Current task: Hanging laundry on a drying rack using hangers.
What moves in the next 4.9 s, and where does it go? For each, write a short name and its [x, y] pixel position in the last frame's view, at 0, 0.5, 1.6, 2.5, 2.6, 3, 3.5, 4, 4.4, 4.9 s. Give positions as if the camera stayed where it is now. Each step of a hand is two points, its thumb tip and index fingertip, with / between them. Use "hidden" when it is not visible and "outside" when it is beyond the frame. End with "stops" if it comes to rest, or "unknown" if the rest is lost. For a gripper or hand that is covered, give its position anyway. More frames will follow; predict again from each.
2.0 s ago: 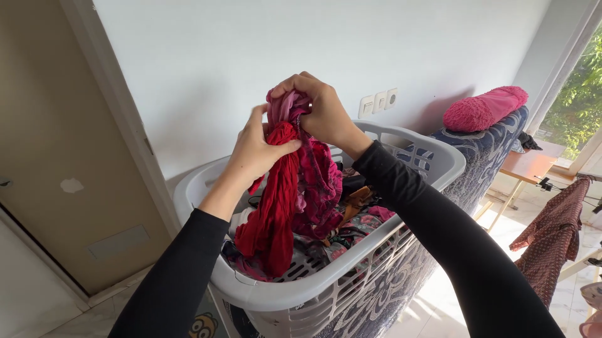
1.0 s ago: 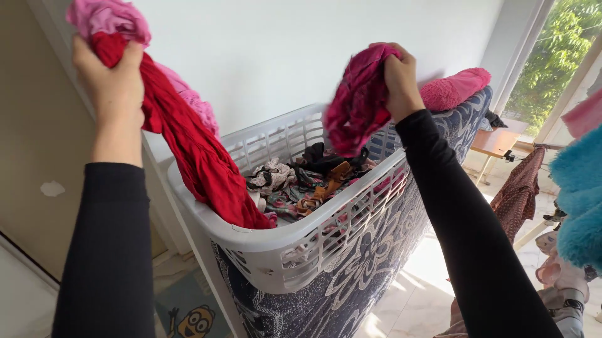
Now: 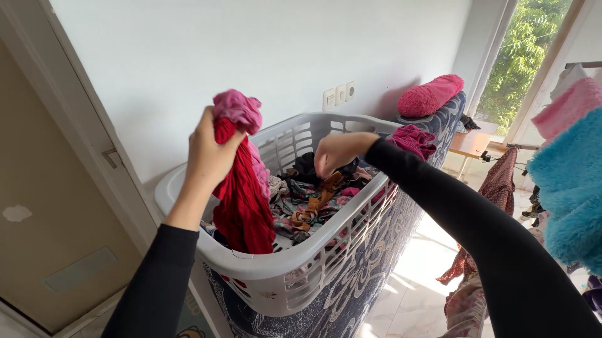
red garment: [243, 197] [264, 221] [285, 196] hidden hidden hidden hidden hidden hidden hidden
small pink shirt: [239, 113] [267, 153] [275, 78] [571, 259] outside hidden hidden hidden hidden hidden
grey floral pants: [306, 211] [326, 225] [304, 62] hidden hidden hidden hidden hidden hidden hidden
left hand: [245, 127]/[228, 117] [264, 165]/[254, 147] [284, 93]/[279, 73] unknown
right hand: [325, 177]/[320, 175] [347, 222]/[346, 217] outside unknown

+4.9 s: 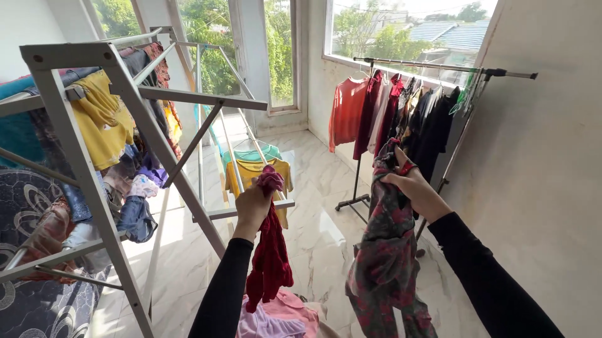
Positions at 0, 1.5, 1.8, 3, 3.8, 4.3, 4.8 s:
red garment: [269, 253] [257, 234] [267, 230] [244, 230] stops
small pink shirt: [271, 181] [233, 225] [274, 211] [323, 215] hidden hidden hidden
grey floral pants: [388, 258] [349, 178] [353, 172] [336, 172] [337, 173] [310, 130] [300, 95]
left hand: [274, 187]/[257, 184] [244, 182]/[240, 192] [254, 177]/[252, 177] [305, 150]/[308, 149] [341, 131]/[341, 120] [311, 154]/[308, 154] [296, 76]/[296, 62]
right hand: [383, 178]/[390, 145] [341, 148]/[330, 144] [339, 145]/[333, 146] [351, 147]/[353, 143] [330, 164]/[327, 166] [321, 110]/[317, 104] [300, 101]/[293, 94]

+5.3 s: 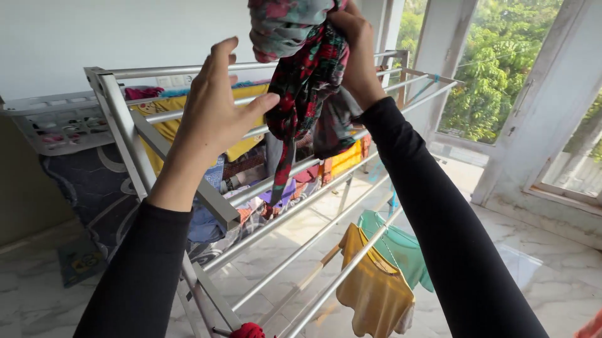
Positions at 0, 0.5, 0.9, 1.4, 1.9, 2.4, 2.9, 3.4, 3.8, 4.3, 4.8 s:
grey floral pants: [303, 66] [192, 56] [193, 53] [178, 51] [187, 126] [220, 127] [207, 155] [220, 145] [222, 138] [210, 127] [215, 160]
left hand: [272, 96]/[234, 32] [216, 72]/[208, 58] [181, 61]/[153, 42] [145, 45]/[127, 29] [152, 92]/[138, 84] [144, 88]/[152, 73] [129, 91]/[141, 91] [176, 68]/[168, 64] [182, 80]/[191, 74] [153, 67]/[143, 43] [195, 150]/[178, 156]
right hand: [324, 34]/[330, 26] [208, 59]/[203, 41] [203, 44]/[197, 22] [175, 44]/[163, 24] [205, 107]/[189, 96] [239, 77]/[251, 80] [273, 68]/[260, 69] [275, 81]/[263, 73] [282, 75]/[268, 67] [278, 49]/[275, 41] [280, 130]/[277, 131]

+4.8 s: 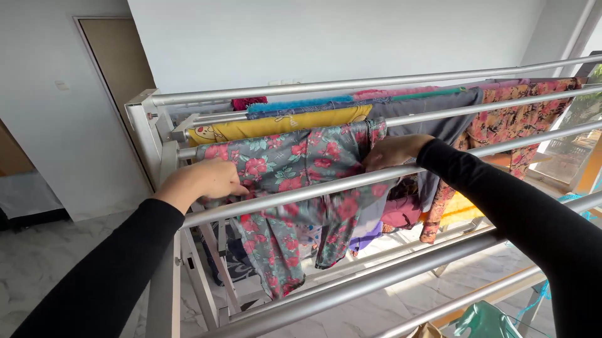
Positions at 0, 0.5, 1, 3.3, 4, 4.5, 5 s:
left hand: [246, 186]/[225, 191] [213, 158]/[208, 147] [199, 150]/[193, 151] unknown
right hand: [370, 166]/[367, 165] [384, 116]/[378, 112] [409, 116]/[397, 111] unknown

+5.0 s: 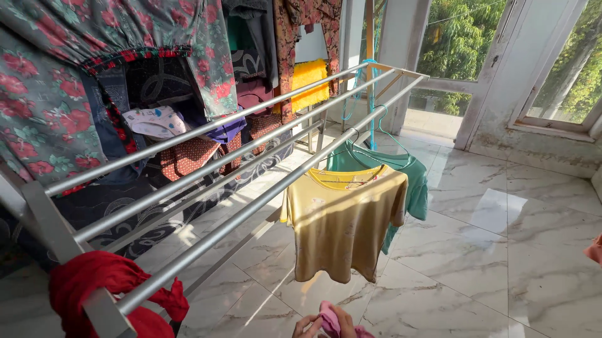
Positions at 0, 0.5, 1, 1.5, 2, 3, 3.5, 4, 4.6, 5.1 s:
small pink shirt: [331, 323] [376, 290] [459, 278] hidden outside [417, 244] [471, 273] hidden [565, 181] outside
left hand: outside/[324, 319] [321, 260]/[298, 210] [344, 159]/[326, 180] [334, 81]/[339, 32] [440, 85]/[419, 93] [227, 75]/[216, 68] [267, 205]/[272, 201] outside [362, 106]/[348, 114] unknown
right hand: [333, 336]/[335, 312] [378, 234]/[364, 231] [494, 144]/[464, 120] [541, 63]/[522, 58] [503, 98]/[491, 112] [510, 239]/[488, 226] [591, 181]/[581, 178] outside outside [456, 134]/[414, 98]

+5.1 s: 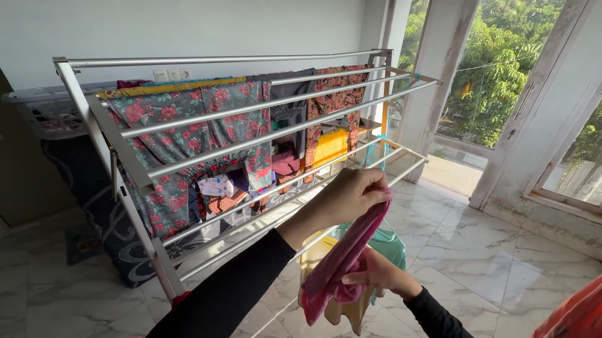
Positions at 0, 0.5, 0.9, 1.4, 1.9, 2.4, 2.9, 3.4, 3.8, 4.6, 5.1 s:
red garment: [179, 300] [179, 300] [179, 300] [179, 300] [179, 300] [179, 300] [179, 300] [179, 300] [179, 300] [179, 300] outside
small pink shirt: [340, 268] [345, 136] [340, 52] [292, 54] [281, 97] [286, 102] [291, 114] [293, 103] [297, 99] stops
left hand: [390, 197]/[383, 196] [269, 70]/[265, 71] [280, 44]/[272, 43] [262, 42]/[256, 44] [258, 55]/[250, 58] [263, 63]/[257, 68] [272, 99]/[266, 100] [279, 103]/[267, 101] [263, 112]/[248, 87] [197, 251]/[192, 228] [190, 326]/[161, 312]
right hand: [341, 279]/[341, 252] [365, 144]/[357, 156] [361, 41]/[356, 35] [310, 44]/[306, 44] [322, 66]/[321, 62] [329, 63]/[326, 61] [336, 91]/[326, 95] [312, 71]/[307, 64] [285, 100]/[277, 74] [212, 234]/[213, 190] [203, 312]/[200, 277]

